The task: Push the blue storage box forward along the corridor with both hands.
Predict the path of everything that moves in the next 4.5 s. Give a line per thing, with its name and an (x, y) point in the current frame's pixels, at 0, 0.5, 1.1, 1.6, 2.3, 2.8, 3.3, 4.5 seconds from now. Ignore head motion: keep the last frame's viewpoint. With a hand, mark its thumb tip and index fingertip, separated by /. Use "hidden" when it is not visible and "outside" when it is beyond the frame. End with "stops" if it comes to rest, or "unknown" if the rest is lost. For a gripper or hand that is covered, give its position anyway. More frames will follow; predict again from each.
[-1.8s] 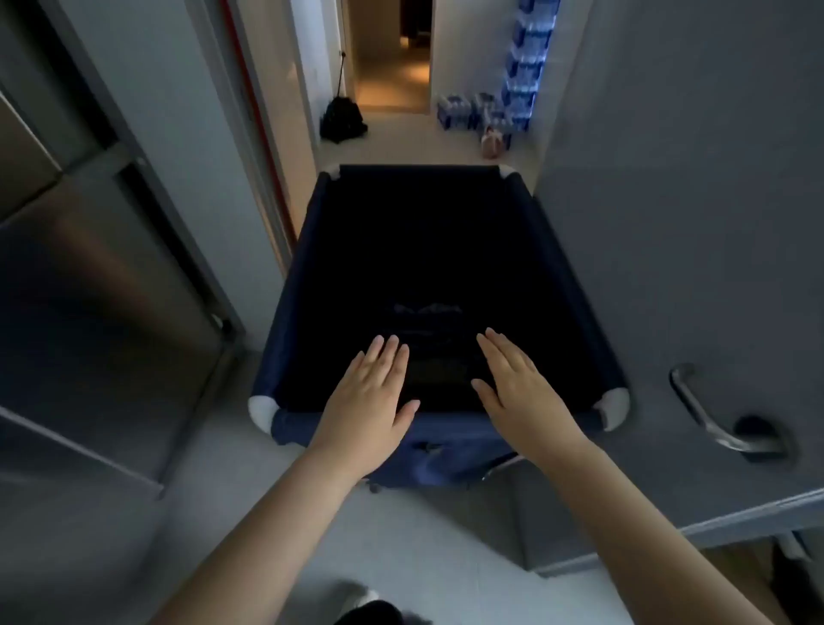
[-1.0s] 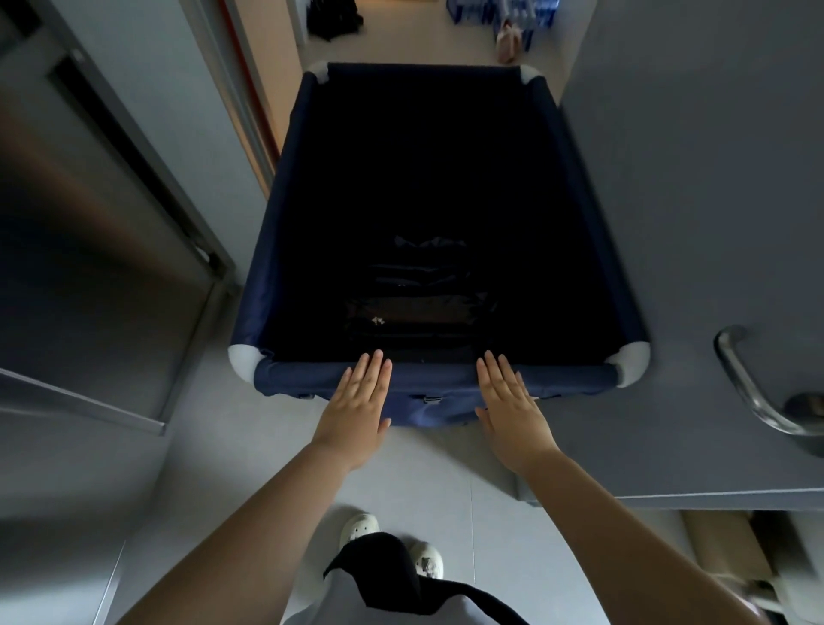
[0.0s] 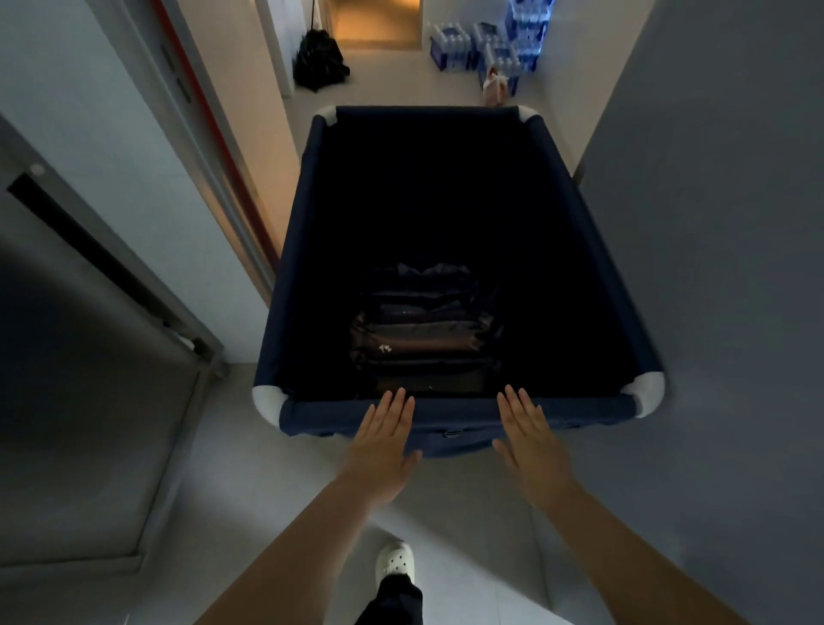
blue fabric storage cart: (444, 262) (436, 199) (437, 127) (421, 80) (425, 34) (417, 11) outside outside
left hand: (419, 441)/(409, 391) (415, 345)/(405, 306) (408, 252)/(403, 220) (407, 185)/(404, 157) (404, 126)/(403, 101) (391, 94)/(398, 75) (349, 70)/(360, 54) (339, 41)/(353, 40)
right hand: (499, 435)/(501, 390) (478, 339)/(486, 305) (465, 249)/(469, 221) (455, 185)/(461, 164) (447, 127)/(452, 107) (437, 100)/(448, 85) (365, 89)/(374, 70) (349, 46)/(362, 40)

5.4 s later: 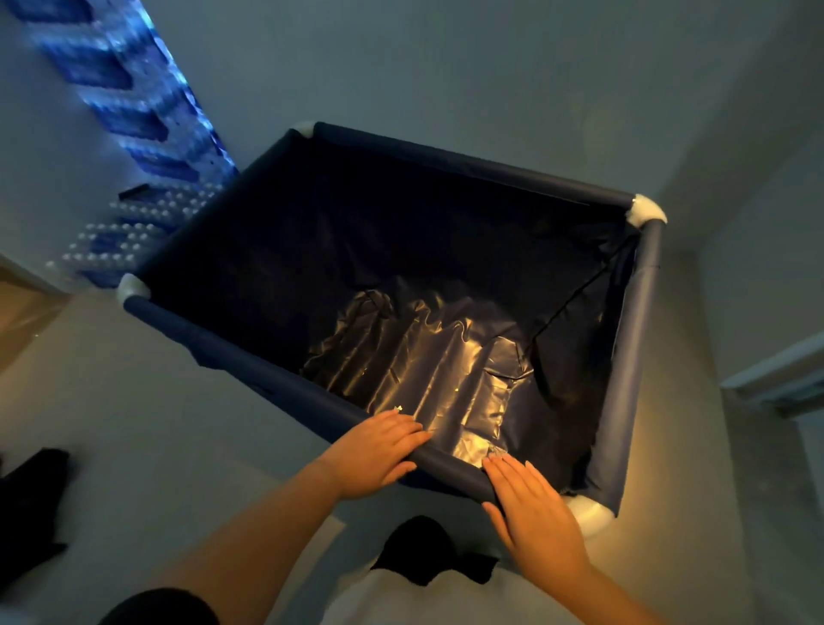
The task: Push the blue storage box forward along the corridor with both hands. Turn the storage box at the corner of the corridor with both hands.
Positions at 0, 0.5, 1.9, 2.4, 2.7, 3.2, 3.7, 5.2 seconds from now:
blue fabric storage cart: (418, 303) (376, 290) (243, 232) (245, 228) (269, 232) (349, 248) (410, 266) (311, 210)
left hand: (413, 463)/(426, 433) (291, 386)/(308, 359) (145, 277)/(166, 260) (149, 272)/(169, 255) (171, 272)/(190, 254) (240, 277)/(262, 260) (312, 250)/(333, 240) (203, 228)/(220, 215)
right hand: (485, 492)/(489, 473) (346, 443)/(350, 399) (163, 294)/(184, 271) (184, 300)/(200, 282) (205, 304)/(219, 287) (268, 309)/(285, 295) (332, 295)/(348, 284) (230, 250)/(244, 240)

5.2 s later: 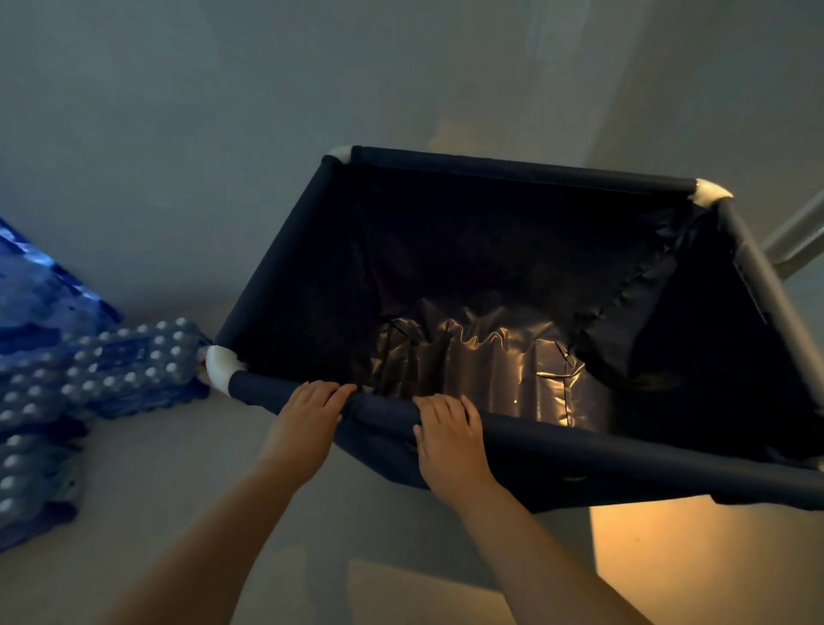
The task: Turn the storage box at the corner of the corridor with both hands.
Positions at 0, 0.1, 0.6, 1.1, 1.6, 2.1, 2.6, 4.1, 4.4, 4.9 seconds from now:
blue fabric storage cart: (521, 320) (498, 323) (414, 346) (425, 364) (529, 341) (675, 295) (734, 275) (486, 247) (426, 255) (398, 284)
left hand: (333, 412)/(348, 382) (313, 426)/(327, 392) (233, 501)/(244, 459) (278, 583)/(290, 513) (407, 511)/(415, 463) (503, 370)/(509, 339) (548, 288)/(556, 269) (328, 314)/(339, 290) (273, 345)/(281, 315) (271, 420)/(271, 382)
right hand: (416, 425)/(417, 399) (397, 436)/(398, 411) (325, 488)/(328, 455) (382, 525)/(379, 487) (503, 483)/(493, 445) (630, 401)/(612, 361) (652, 338)/(641, 303) (434, 317)/(422, 288) (387, 341)/(368, 311) (391, 386)/(365, 360)

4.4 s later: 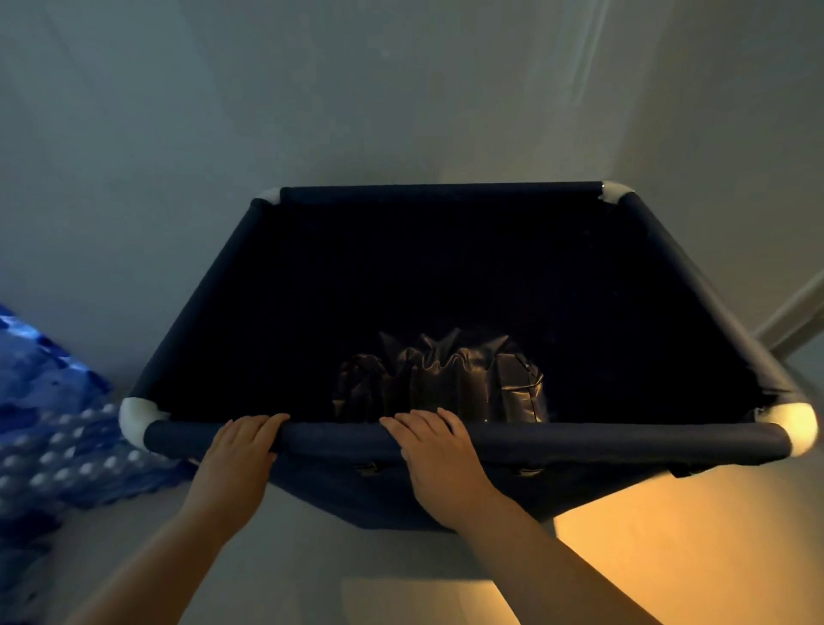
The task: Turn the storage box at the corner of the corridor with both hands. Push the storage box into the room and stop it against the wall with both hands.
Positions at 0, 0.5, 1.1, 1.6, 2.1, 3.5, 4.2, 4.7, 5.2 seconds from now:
blue fabric storage cart: (453, 338) (422, 379) (525, 410) (594, 325) (708, 247) (723, 240) (579, 266) (540, 304) (625, 297)
left hand: (266, 460)/(276, 419) (259, 577)/(260, 519) (551, 581)/(559, 517) (625, 493)/(641, 434) (690, 320)/(662, 317) (655, 315)/(640, 296) (535, 362)/(510, 344) (597, 406)/(591, 370) (722, 380)/(718, 338)
right hand: (410, 451)/(385, 412) (420, 521)/(384, 486) (622, 504)/(582, 475) (697, 415)/(661, 387) (801, 338)/(785, 304) (792, 323)/(775, 294) (661, 346)/(640, 320) (665, 374)/(636, 348) (751, 348)/(722, 328)

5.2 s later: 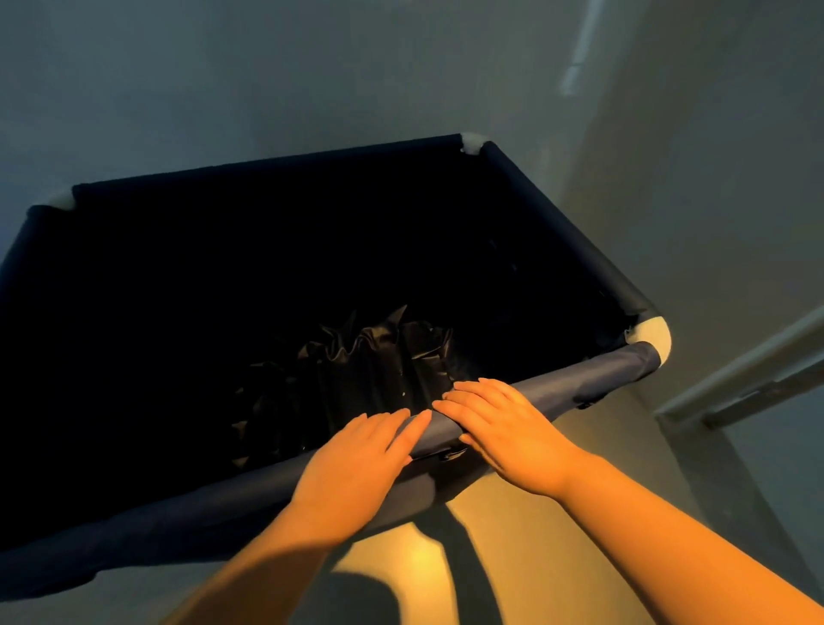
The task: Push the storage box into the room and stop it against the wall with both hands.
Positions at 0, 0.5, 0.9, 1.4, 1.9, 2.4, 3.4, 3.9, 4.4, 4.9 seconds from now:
blue fabric storage cart: (315, 335) (471, 297) (577, 265) (667, 215) (636, 199) (539, 212) (569, 222) (649, 195) (654, 188) (658, 177)
left hand: (404, 464)/(418, 411) (599, 409)/(597, 363) (668, 351)/(680, 312) (705, 301)/(705, 272) (658, 276)/(635, 264) (563, 286)/(555, 257) (645, 296)/(632, 269) (706, 263)/(695, 241) (701, 254)/(690, 232) (605, 265)/(585, 234)
right hand: (458, 433)/(437, 399) (625, 376)/(605, 339) (705, 329)/(690, 295) (754, 290)/(740, 261) (694, 273)/(678, 248) (609, 277)/(593, 252) (687, 273)/(660, 253) (754, 248)/(731, 226) (746, 238)/(726, 220) (704, 251)/(708, 219)

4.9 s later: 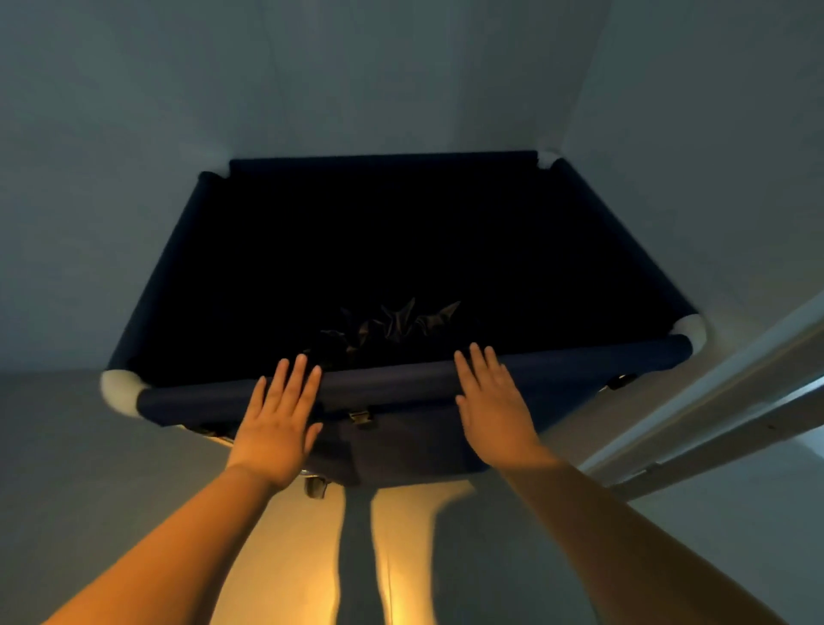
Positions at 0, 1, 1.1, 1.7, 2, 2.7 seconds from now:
blue fabric storage cart: (399, 296) (385, 269) (392, 264) (407, 269) (412, 272) (412, 276)
left hand: (326, 416)/(310, 372) (254, 434)/(249, 368) (257, 435)/(250, 366) (264, 429)/(256, 363) (261, 429)/(256, 363) (263, 395)/(257, 350)
right hand: (458, 387)/(465, 345) (388, 386)/(360, 357) (388, 378)/(361, 354) (385, 376)/(359, 352) (386, 375)/(357, 352) (374, 378)/(363, 358)

